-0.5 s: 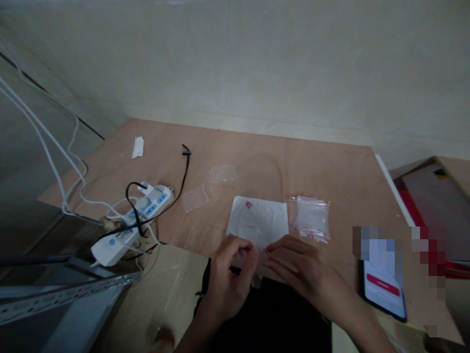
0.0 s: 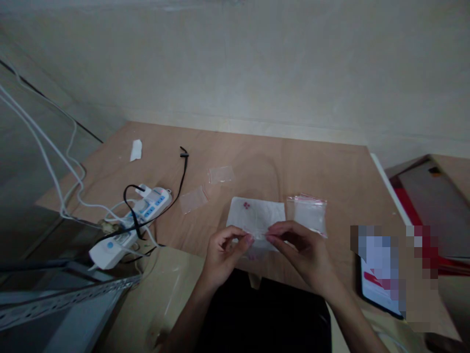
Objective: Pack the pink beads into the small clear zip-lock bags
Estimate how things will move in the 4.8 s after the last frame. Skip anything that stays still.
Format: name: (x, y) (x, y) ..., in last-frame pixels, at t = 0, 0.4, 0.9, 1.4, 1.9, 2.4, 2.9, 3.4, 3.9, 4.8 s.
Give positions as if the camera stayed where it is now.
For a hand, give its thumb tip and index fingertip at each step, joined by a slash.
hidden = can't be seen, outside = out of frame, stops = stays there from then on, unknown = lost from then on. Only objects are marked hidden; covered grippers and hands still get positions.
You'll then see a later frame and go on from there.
small clear zip-lock bag: (258, 246) (259, 236) (263, 238) (268, 245) (263, 242) (289, 211) (295, 207) (295, 207) (295, 207) hidden
small clear zip-lock bag: (193, 200) (193, 200) (193, 200) (193, 200) (193, 200) (196, 197) (200, 195) (203, 208) (237, 232) (276, 246)
left hand: (252, 238)/(250, 241) (251, 225)/(250, 233) (264, 231)/(260, 239) (269, 236)/(263, 240) (266, 237)/(270, 244) (206, 193)/(205, 208) (202, 199)/(201, 201) (203, 213)/(205, 218) (239, 227)/(243, 231) (278, 241)/(275, 248)
right hand: (268, 238)/(268, 233) (269, 229)/(273, 215) (266, 233)/(265, 233) (273, 231)/(264, 236) (276, 231)/(271, 237) (298, 200)/(300, 197) (259, 203)/(257, 199) (251, 206)/(244, 206) (239, 228)/(234, 226) (283, 243)/(270, 242)

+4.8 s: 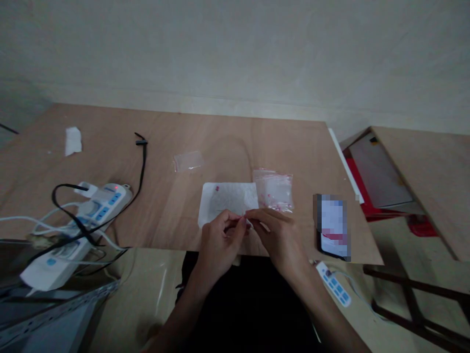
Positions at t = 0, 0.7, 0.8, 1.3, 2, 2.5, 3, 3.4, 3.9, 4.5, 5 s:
small clear zip-lock bag: (246, 225) (240, 223) (240, 222) (243, 232) (239, 225) (235, 227) (239, 227) (245, 220) (276, 194) hidden hidden
small clear zip-lock bag: (188, 161) (188, 161) (188, 161) (188, 161) (188, 161) (188, 161) (188, 161) (188, 161) (187, 168) (228, 215) (208, 227)
left hand: (246, 220)/(244, 227) (243, 230)/(241, 219) (242, 231)/(239, 210) (232, 226)/(232, 227) (229, 226)/(230, 230) (237, 230)/(235, 235) (237, 225)/(238, 227) (200, 188)/(207, 203) (174, 162)/(175, 161) (217, 217)/(224, 216) (224, 226)/(215, 216)
right hand: (251, 221)/(239, 222) (254, 232)/(246, 238) (253, 234)/(246, 239) (255, 226)/(253, 226) (248, 221)/(246, 220) (240, 226)/(238, 231) (242, 223)/(237, 228) (259, 208)/(254, 203) (287, 170)/(290, 166) (234, 205)/(228, 207) (221, 199)/(216, 198)

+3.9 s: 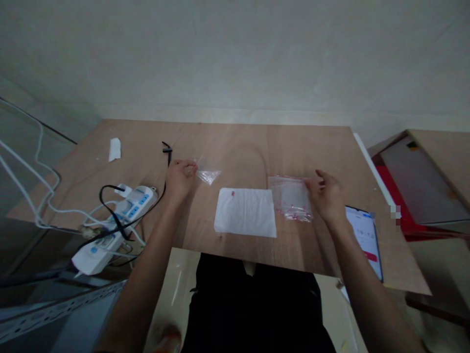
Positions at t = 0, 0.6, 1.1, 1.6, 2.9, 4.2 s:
small clear zip-lock bag: (206, 174) (245, 220) (225, 231) (221, 237) (255, 244) (296, 198)
left hand: (196, 168)/(196, 167) (235, 221)/(242, 221) (241, 230)/(233, 221) (237, 235)/(228, 225) (250, 236)/(247, 243) (234, 225)/(242, 229)
right hand: (306, 177)/(310, 174) (251, 210)/(245, 212) (238, 204)/(234, 203) (233, 194)/(228, 196) (265, 240)/(265, 227) (292, 191)/(290, 188)

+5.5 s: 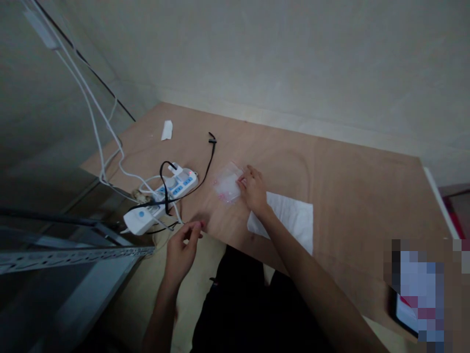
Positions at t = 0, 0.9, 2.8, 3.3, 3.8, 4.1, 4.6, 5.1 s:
small clear zip-lock bag: hidden hidden hidden hidden hidden (245, 183) (285, 229) (305, 257)
small clear zip-lock bag: hidden (262, 208) hidden (325, 208) (329, 207) (334, 213) (345, 220) (345, 220)
left hand: (200, 224)/(203, 225) (268, 213)/(270, 215) (293, 209)/(302, 215) (298, 207)/(298, 215) (256, 187)/(244, 170) (259, 194)/(249, 172) (295, 232)/(292, 213) (297, 244)/(293, 247)
right hand: (240, 182)/(238, 179) (275, 224)/(269, 216) (291, 221)/(302, 236) (329, 208)/(334, 197) (334, 212)/(342, 198) (342, 217)/(338, 206) (293, 229)/(287, 227) (316, 251)/(308, 253)

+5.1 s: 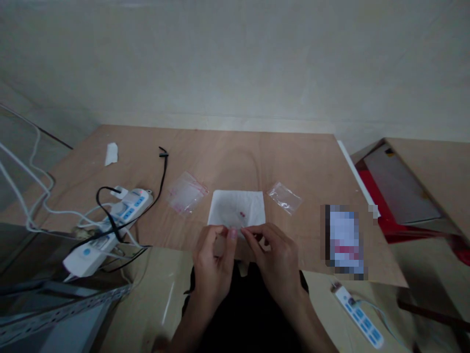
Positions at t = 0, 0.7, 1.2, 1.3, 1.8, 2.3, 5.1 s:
small clear zip-lock bag: (239, 240) (254, 252) (257, 251) (259, 248) (264, 241) (256, 245) hidden
left hand: (231, 231)/(231, 235) (251, 263)/(249, 257) (257, 257)/(256, 257) (257, 256)/(256, 262) (258, 243)/(256, 258) (244, 250)/(243, 261) unknown
right hand: (246, 232)/(242, 236) (254, 269)/(244, 268) (260, 260)/(254, 262) (258, 258)/(253, 262) (261, 251)/(257, 255) (269, 245)/(269, 250) unknown

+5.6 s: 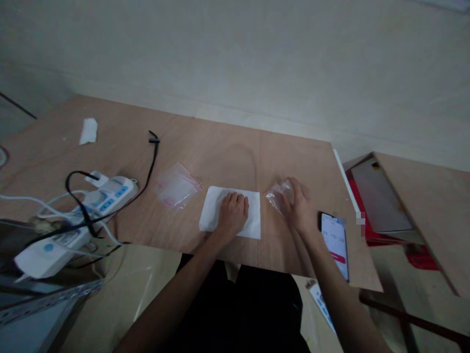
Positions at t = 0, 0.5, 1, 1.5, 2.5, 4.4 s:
small clear zip-lock bag: hidden hidden hidden (181, 187) (238, 220) (239, 213)
left hand: (245, 200)/(244, 208) (248, 200)/(244, 206) (190, 187)/(182, 180) (174, 184)/(178, 181) (235, 231)/(233, 247) (232, 198)/(236, 209)
right hand: (281, 191)/(288, 178) (269, 197)/(277, 184) (273, 198)/(290, 182) (268, 200)/(278, 184) (239, 236)/(233, 241) (246, 220)/(239, 203)

